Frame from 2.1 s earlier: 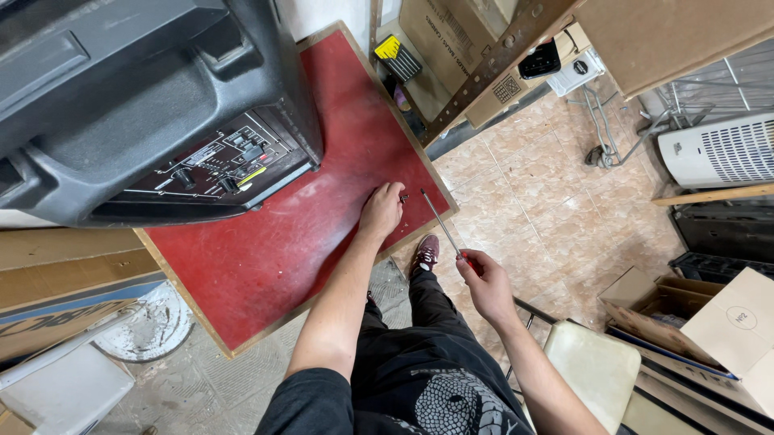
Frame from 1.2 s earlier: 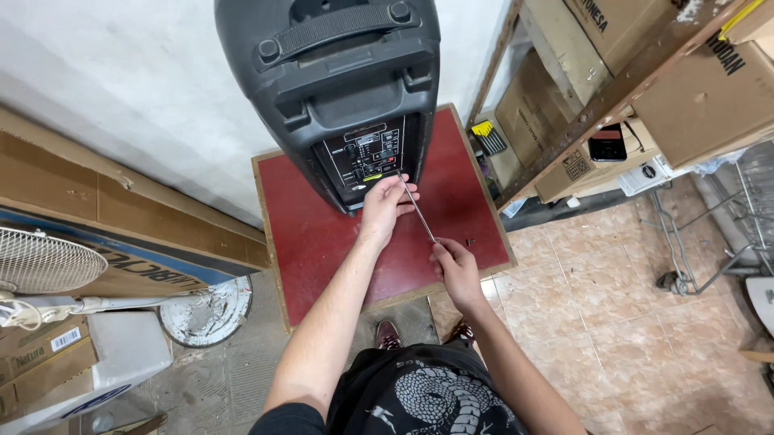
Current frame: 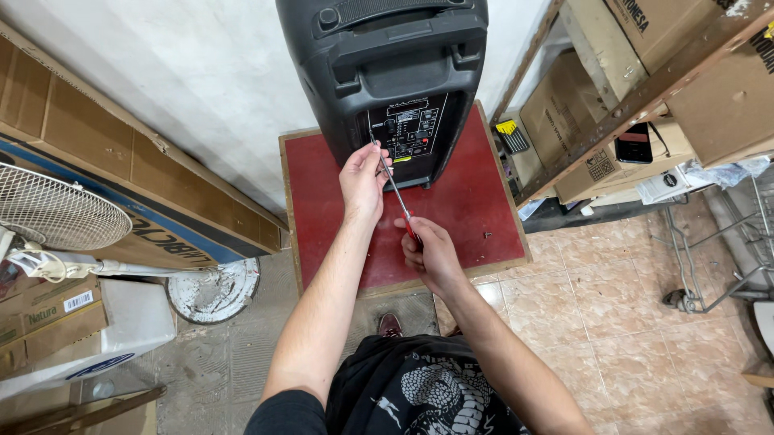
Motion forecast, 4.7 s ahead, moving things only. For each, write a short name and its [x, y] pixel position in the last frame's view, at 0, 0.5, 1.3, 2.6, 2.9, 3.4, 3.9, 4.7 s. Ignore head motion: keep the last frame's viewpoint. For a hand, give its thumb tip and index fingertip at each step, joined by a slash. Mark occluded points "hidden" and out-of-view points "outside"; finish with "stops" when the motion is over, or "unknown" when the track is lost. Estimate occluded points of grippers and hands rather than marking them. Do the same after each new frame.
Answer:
left hand: [377, 147]/[377, 142] [377, 144]/[378, 141] [390, 155]/[387, 151] [387, 158]/[386, 153] [396, 163]/[388, 154] [388, 160]/[388, 148] stops
right hand: [412, 220]/[396, 221] [406, 211]/[386, 218] [399, 226]/[413, 194] [413, 232]/[390, 232] [396, 237]/[411, 225] [411, 226]/[398, 224] [414, 225]/[389, 229] [407, 230]/[396, 226]

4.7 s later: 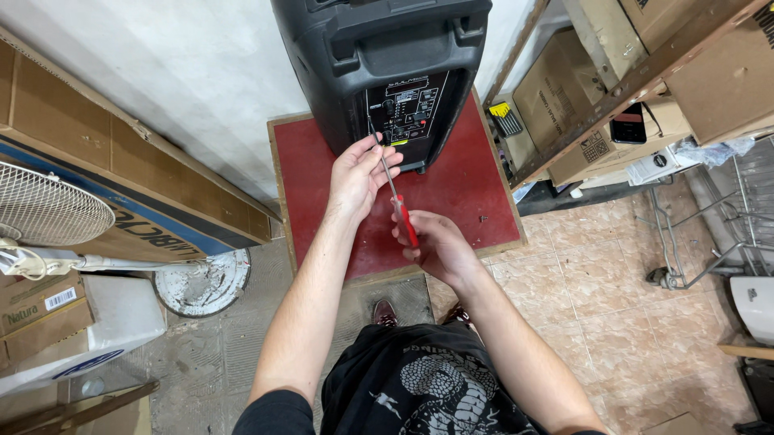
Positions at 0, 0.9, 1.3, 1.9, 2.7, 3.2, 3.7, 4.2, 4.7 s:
red-handled screwdriver: [393, 190] [383, 196] [384, 191] [397, 190] [398, 189] [399, 188] [409, 188] [445, 205] [526, 214]
left hand: [382, 146]/[381, 135] [375, 154]/[370, 133] [376, 152]/[370, 131] [386, 147]/[380, 134] [382, 149]/[380, 134] [382, 144]/[376, 133] [370, 117]/[376, 117] [392, 145]/[398, 137] [460, 203]/[459, 196]
right hand: [408, 219]/[396, 215] [392, 232]/[386, 232] [392, 225]/[387, 230] [420, 206]/[390, 212] [418, 214]/[395, 210] [416, 210]/[393, 209] [410, 219]/[421, 203] [450, 229]/[458, 217] [530, 235]/[536, 228]

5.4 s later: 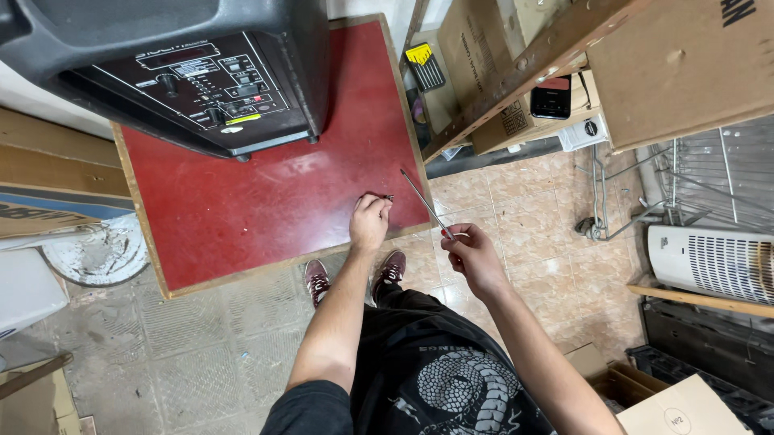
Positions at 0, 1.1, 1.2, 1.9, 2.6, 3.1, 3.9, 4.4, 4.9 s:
red-handled screwdriver: [434, 215] [354, 202] [334, 194] [310, 181] [311, 181] [318, 174] [313, 180] [317, 177] [320, 177]
small dark screw: hidden [314, 137] [293, 120] [283, 100] [283, 100] hidden hidden hidden hidden
left hand: [389, 204]/[390, 203] [315, 149]/[323, 138] [296, 135]/[301, 122] [288, 112]/[288, 102] [287, 107]/[286, 99] [306, 122]/[300, 111] [308, 130]/[298, 117] [309, 136]/[306, 123] [314, 136]/[308, 126]
right hand: [443, 243]/[448, 232] [366, 231]/[372, 220] [352, 221]/[350, 217] [322, 209]/[301, 211] [321, 198]/[296, 203] [316, 210]/[328, 186] [312, 219]/[326, 205] [346, 203]/[317, 216] [323, 213]/[339, 207]

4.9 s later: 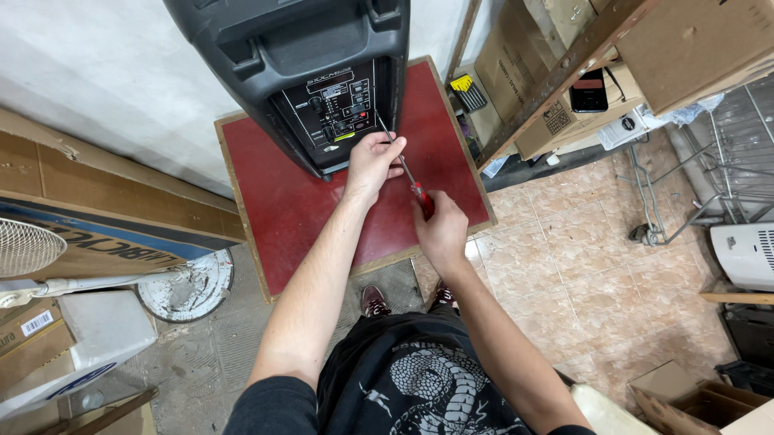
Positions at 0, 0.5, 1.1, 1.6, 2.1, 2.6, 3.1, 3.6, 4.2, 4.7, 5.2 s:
red-handled screwdriver: [409, 173] [406, 175] [404, 176] [407, 173] [406, 173] [406, 173] [409, 176] [407, 176] [429, 195] [478, 193] [484, 197]
left hand: [404, 140]/[395, 136] [398, 140]/[397, 133] [392, 138]/[393, 131] [394, 136]/[392, 128] [396, 137]/[388, 126] [394, 135]/[389, 125] [392, 141]/[388, 124] [379, 118]/[376, 118] [391, 140]/[393, 136] [430, 194]/[431, 188] [447, 212]/[446, 209]
right hand: [413, 202]/[425, 196] [413, 197]/[409, 201] [417, 191]/[403, 199] [432, 188]/[411, 198] [416, 192]/[420, 190] [411, 205]/[422, 196] [430, 197]/[414, 199] [416, 198]/[422, 194] [442, 213]/[442, 201] [489, 211]/[486, 204] [500, 213]/[497, 210]

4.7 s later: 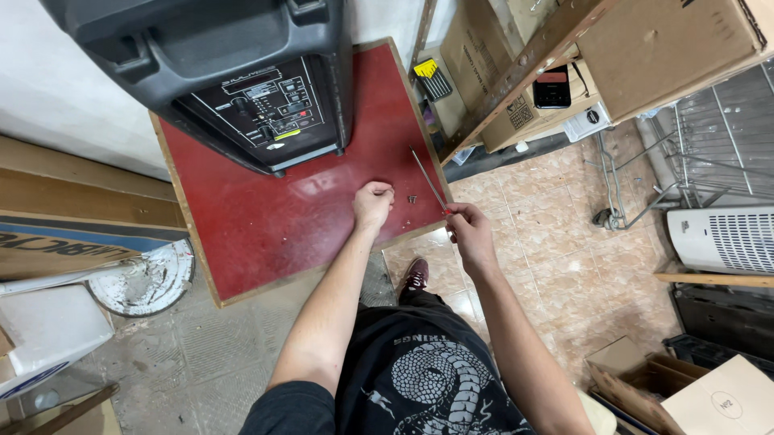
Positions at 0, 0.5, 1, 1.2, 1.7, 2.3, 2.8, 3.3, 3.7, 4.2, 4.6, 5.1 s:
red-handled screwdriver: [438, 197] [445, 199] [445, 201] [445, 202] [396, 204] [296, 211] [288, 211] [282, 210] stops
small dark screw: hidden hidden hidden hidden [362, 162] [256, 150] [253, 147] [252, 151] hidden hidden hidden hidden
left hand: [392, 192]/[393, 185] [411, 208]/[411, 205] [410, 204]/[409, 202] [411, 205]/[409, 203] [362, 170]/[370, 165] [260, 157]/[260, 150] [257, 151]/[259, 147] [259, 160]/[258, 153] [260, 169]/[262, 160] [272, 168]/[273, 155] [261, 170]/[267, 151] [267, 165]/[264, 149]
right hand: [448, 216]/[447, 208] [461, 217]/[459, 213] [462, 219]/[458, 215] [460, 219]/[456, 215] [412, 221]/[409, 216] [307, 225]/[298, 225] [295, 224]/[283, 228] [293, 220]/[273, 227] [278, 221]/[281, 214] [304, 225]/[284, 225] [282, 246]/[295, 229] [310, 238]/[280, 237]

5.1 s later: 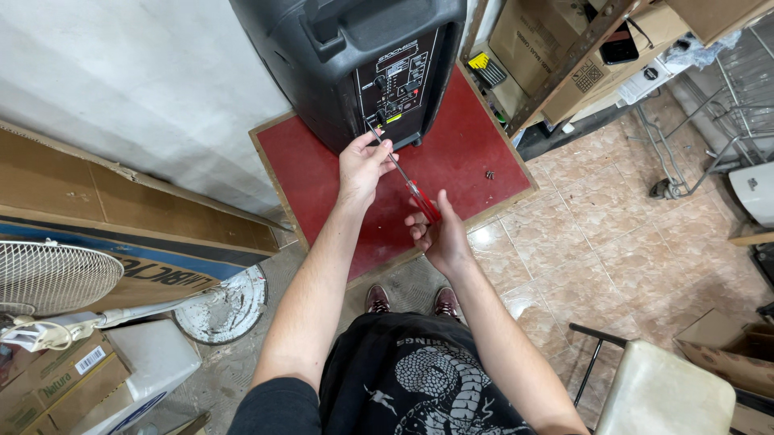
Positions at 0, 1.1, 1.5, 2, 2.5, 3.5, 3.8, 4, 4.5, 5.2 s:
right hand: [443, 190]/[410, 199] [438, 189]/[415, 195] [413, 213]/[414, 190] [418, 204]/[425, 186] [433, 191]/[421, 194] [418, 203]/[431, 176] [425, 193]/[420, 188] [420, 203]/[424, 184] [423, 201]/[424, 181] [416, 204]/[431, 175]

